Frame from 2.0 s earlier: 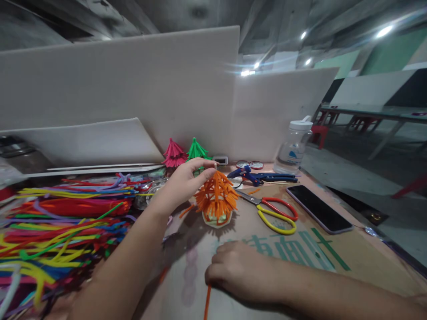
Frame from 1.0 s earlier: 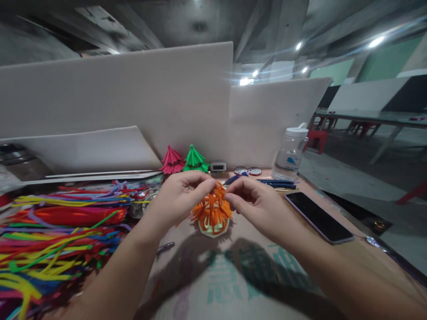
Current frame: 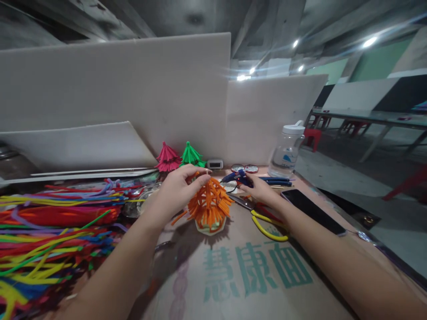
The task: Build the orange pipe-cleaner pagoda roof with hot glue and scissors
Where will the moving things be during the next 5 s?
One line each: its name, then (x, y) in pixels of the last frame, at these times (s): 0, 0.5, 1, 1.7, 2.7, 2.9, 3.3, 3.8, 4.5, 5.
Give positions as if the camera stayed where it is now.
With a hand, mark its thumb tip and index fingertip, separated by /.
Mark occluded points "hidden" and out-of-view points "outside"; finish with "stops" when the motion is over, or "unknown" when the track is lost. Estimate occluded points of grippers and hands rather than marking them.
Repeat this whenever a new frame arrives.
blue hot glue gun: (239, 179) (249, 172) (264, 199) (252, 206) (253, 207) (254, 207) (252, 207) stops
right hand: (241, 185)/(242, 174) (243, 181)/(245, 185) (243, 203)/(242, 197) (237, 217)/(243, 205) (236, 217)/(242, 201) (236, 218)/(241, 202) (236, 216)/(239, 202) stops

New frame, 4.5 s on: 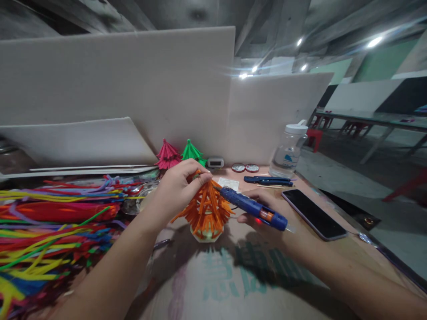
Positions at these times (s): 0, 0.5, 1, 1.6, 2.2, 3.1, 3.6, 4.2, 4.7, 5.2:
blue hot glue gun: (252, 207) (252, 208) (250, 208) (249, 209) stops
left hand: (210, 174)/(209, 181) (209, 172)/(206, 179) (205, 171)/(203, 178) (201, 170)/(201, 176) stops
right hand: (238, 216)/(239, 202) (237, 215)/(238, 202) (238, 216)/(237, 204) (238, 216)/(237, 205) (236, 219)/(236, 208) (235, 220)/(235, 209) (235, 221)/(235, 210) (235, 221)/(235, 210) (237, 222)/(236, 211) (237, 218)/(240, 212)

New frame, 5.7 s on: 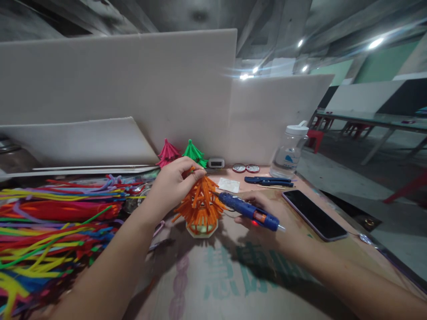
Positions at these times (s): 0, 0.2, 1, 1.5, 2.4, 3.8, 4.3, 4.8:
orange pipe cleaner: (179, 215) (179, 215) (179, 215) (179, 215) (177, 199) (226, 214) (225, 214) (233, 235)
blue hot glue gun: (248, 211) (247, 210) (248, 210) (254, 206) (238, 177) stops
orange pipe-cleaner pagoda: (202, 208) (202, 208) (202, 208) (203, 209) (207, 214) stops
left hand: (204, 171)/(202, 178) (204, 171)/(202, 177) (205, 171)/(203, 178) (206, 172)/(204, 179) (178, 145)/(177, 166) (207, 177)/(209, 179) stops
right hand: (237, 219)/(237, 207) (238, 217)/(239, 208) (237, 217)/(240, 209) (239, 214)/(245, 205) (243, 186)/(243, 175) (228, 213)/(233, 223) (227, 214)/(232, 223) (224, 215)/(229, 223)

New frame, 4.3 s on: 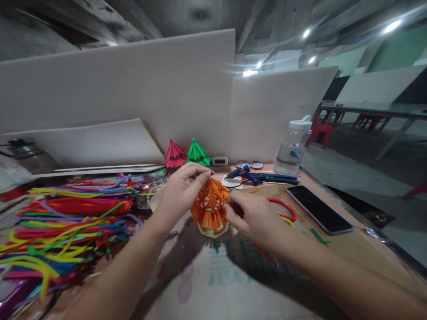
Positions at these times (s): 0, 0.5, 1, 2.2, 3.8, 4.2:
orange pipe cleaner: (227, 206) (234, 225) (234, 227) (229, 221) (214, 225) (213, 225)
orange pipe-cleaner pagoda: (211, 207) (212, 207) (212, 207) (210, 208) (203, 210) (202, 208)
left hand: (210, 173)/(211, 176) (210, 174)/(212, 176) (210, 174)/(212, 177) (210, 172)/(210, 177) (203, 188)/(208, 179) (203, 186)/(210, 180)
right hand: (228, 207)/(233, 215) (226, 208)/(231, 215) (225, 207)/(231, 215) (222, 209)/(223, 217) (209, 214)/(212, 221) (209, 214)/(210, 221)

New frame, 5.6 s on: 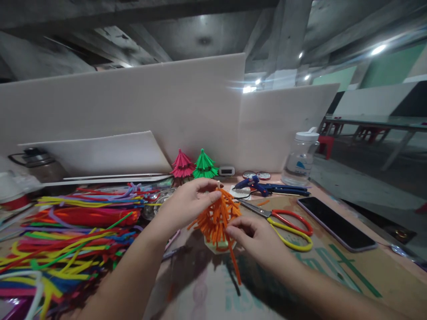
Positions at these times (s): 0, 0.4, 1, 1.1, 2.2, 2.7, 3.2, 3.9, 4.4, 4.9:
orange pipe cleaner: (229, 237) (231, 235) (233, 233) (234, 233) (240, 231) (242, 235) (235, 236) (241, 232) (241, 228) (238, 234)
right hand: (226, 231)/(225, 236) (227, 228)/(228, 236) (228, 228)/(229, 236) (229, 227)/(229, 235) (233, 223)/(233, 231) (233, 223)/(235, 232) (231, 225)/(231, 233) (233, 223)/(234, 230) (235, 220)/(234, 228) (235, 218)/(231, 226)

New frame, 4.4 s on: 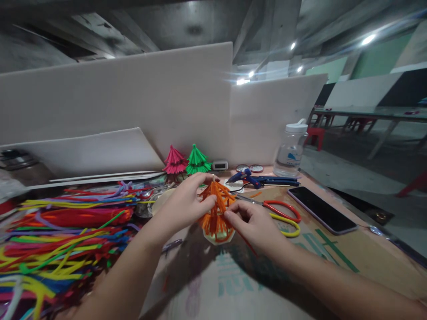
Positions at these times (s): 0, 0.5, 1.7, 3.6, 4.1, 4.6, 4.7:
orange pipe cleaner: (231, 220) (228, 226) (234, 225) (232, 233) (228, 237) (210, 244) (213, 245)
scissors with red and yellow handles: (276, 214) (276, 214) (276, 214) (269, 216) (277, 218) (291, 231) (298, 238)
orange pipe-cleaner pagoda: (218, 212) (218, 213) (218, 214) (218, 214) (216, 215) (201, 220) (202, 220)
left hand: (212, 196)/(217, 182) (215, 189)/(218, 183) (219, 206)/(219, 186) (219, 183)/(223, 182) (216, 180)/(219, 183) (211, 181)/(215, 185) (212, 182)/(217, 187)
right hand: (225, 213)/(225, 220) (225, 211)/(222, 219) (224, 215)/(224, 222) (272, 217)/(257, 207) (269, 214)/(266, 207) unknown

